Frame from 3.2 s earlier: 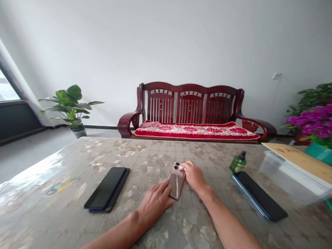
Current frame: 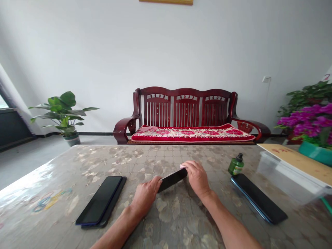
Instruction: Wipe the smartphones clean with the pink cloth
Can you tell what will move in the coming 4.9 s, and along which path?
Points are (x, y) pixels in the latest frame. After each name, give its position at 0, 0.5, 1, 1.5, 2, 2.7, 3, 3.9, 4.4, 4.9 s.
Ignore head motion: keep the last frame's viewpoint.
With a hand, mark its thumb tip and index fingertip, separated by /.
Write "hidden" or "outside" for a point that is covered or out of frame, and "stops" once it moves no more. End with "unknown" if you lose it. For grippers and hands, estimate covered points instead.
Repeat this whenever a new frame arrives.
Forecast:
small pink cloth: (182, 166) (188, 168) (190, 163) (173, 167) (173, 164) (171, 165) (177, 165) (168, 168) (176, 168) (183, 165)
left hand: (158, 182)/(160, 182) (159, 181)/(159, 186) (162, 180)/(160, 184) (171, 172)/(172, 176) (165, 172)/(166, 173) (166, 171)/(166, 174) (161, 169)/(162, 172) (166, 176)/(164, 176) (161, 179)/(162, 178) (161, 181)/(162, 179)
right hand: (187, 167)/(182, 166) (188, 168)/(184, 167) (187, 165)/(185, 163) (177, 170)/(172, 166) (179, 170)/(172, 163) (178, 172)/(170, 164) (175, 168)/(172, 162) (174, 176)/(167, 167) (180, 173)/(174, 168) (188, 169)/(180, 165)

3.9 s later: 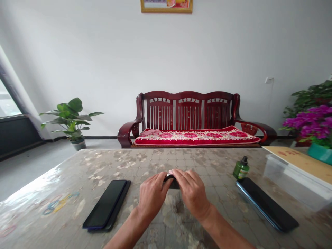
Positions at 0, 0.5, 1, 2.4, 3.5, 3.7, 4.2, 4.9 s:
smartphone with a rose-gold back: (174, 183) (175, 182) (176, 183) (176, 190) (181, 193) (182, 193) (184, 195) (184, 196)
small pink cloth: (172, 172) (179, 171) (187, 168) (182, 177) (183, 178) (183, 178) (182, 179) (181, 184)
left hand: (170, 179)/(168, 180) (165, 183)/(165, 181) (165, 184)/(166, 182) (169, 195)/(169, 184) (179, 217)/(179, 191) (180, 217)/(180, 192) (182, 219)/(181, 197) (184, 219)/(182, 202)
right hand: (177, 179)/(171, 171) (184, 176)/(178, 171) (191, 173)/(184, 168) (186, 179)/(180, 176) (188, 178)/(182, 178) (188, 178)/(181, 178) (187, 179)/(181, 179) (184, 186)/(179, 186)

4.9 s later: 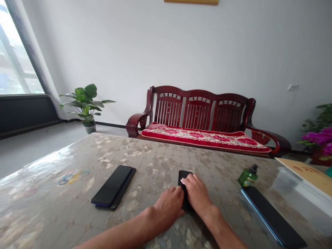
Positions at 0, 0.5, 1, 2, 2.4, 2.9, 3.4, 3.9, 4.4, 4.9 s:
smartphone with a rose-gold back: (185, 192) (185, 191) (185, 192) (185, 191) (185, 191) (185, 191) (185, 191) (185, 191) (182, 185) (182, 184)
small pink cloth: (183, 181) (182, 181) (181, 181) (181, 175) (185, 173) (186, 181) (187, 181) (184, 177) (179, 172) (179, 174)
left hand: (183, 214)/(183, 198) (179, 213)/(184, 202) (179, 211)/(183, 205) (176, 211)/(183, 203) (176, 210)/(182, 204) (175, 210)/(182, 203) (176, 209)/(182, 204) (177, 209)/(181, 204) (176, 200)/(180, 195) (176, 200)/(180, 196)
right hand: (187, 183)/(182, 182) (187, 183)/(181, 182) (187, 184)/(179, 183) (185, 177)/(179, 177) (189, 175)/(183, 174) (192, 182)/(183, 180) (193, 182)/(185, 180) (188, 178)/(182, 178) (183, 174)/(178, 173) (183, 176)/(177, 176)

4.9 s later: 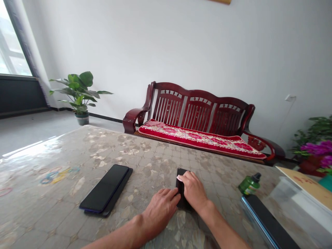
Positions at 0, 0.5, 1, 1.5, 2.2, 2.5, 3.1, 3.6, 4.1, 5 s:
small pink cloth: (179, 178) (177, 181) (180, 175) (183, 171) (178, 175) (177, 183) (183, 180) (185, 179) (184, 179) (183, 175)
right hand: (184, 180)/(178, 179) (182, 181)/(175, 182) (185, 177)/(178, 176) (187, 173)/(180, 172) (182, 177)/(176, 177) (182, 183)/(175, 183) (188, 181)/(181, 181) (190, 181)/(182, 180) (188, 180)/(181, 180) (187, 178)/(181, 177)

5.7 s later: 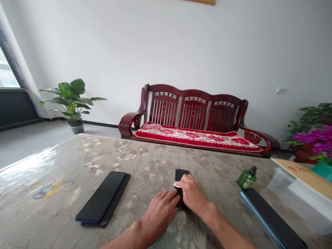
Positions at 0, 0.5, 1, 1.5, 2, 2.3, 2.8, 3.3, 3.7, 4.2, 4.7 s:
smartphone with a rose-gold back: (182, 190) (182, 190) (182, 190) (183, 190) (183, 189) (183, 190) (183, 189) (182, 189) (181, 190) (177, 185) (174, 188)
small pink cloth: (176, 184) (177, 185) (182, 177) (183, 180) (184, 191) (184, 191) (184, 190) (184, 191) (184, 190) (186, 188) (187, 184)
left hand: (175, 208)/(181, 202) (175, 208)/(181, 202) (174, 208)/(181, 201) (174, 209)/(181, 200) (174, 208)/(181, 199) (172, 205)/(180, 199) (169, 205)/(180, 200) (171, 193)/(187, 184) (174, 191)/(189, 185) (165, 191)/(172, 176) (171, 203)/(168, 185)
right hand: (182, 184)/(174, 185) (182, 185)/(175, 187) (186, 179)/(180, 180) (188, 182)/(181, 181) (191, 194)/(182, 194) (193, 196)/(183, 193) (192, 196)/(183, 194) (191, 195)/(185, 197) (191, 196)/(183, 194) (194, 193)/(184, 190) (193, 187)/(184, 184)

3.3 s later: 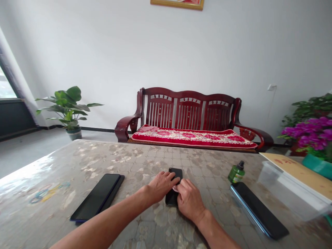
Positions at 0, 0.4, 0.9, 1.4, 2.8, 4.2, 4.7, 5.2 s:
smartphone with a rose-gold back: (174, 187) (173, 188) (169, 184) (166, 186) (174, 198) stops
small pink cloth: (175, 188) (176, 188) (177, 185) (178, 182) (173, 178) (168, 176) (168, 174) (173, 176)
left hand: (164, 192)/(179, 182) (166, 189)/(181, 182) (157, 189)/(164, 175) (163, 200)/(161, 184) (170, 223)/(175, 201) (171, 223)/(175, 202) stops
right hand: (182, 192)/(177, 194) (181, 193)/(174, 191) (185, 190)/(176, 188) (184, 185)/(176, 182) (177, 179)/(172, 181) (172, 178)/(166, 180) (172, 175)/(166, 177) (177, 178)/(170, 179)

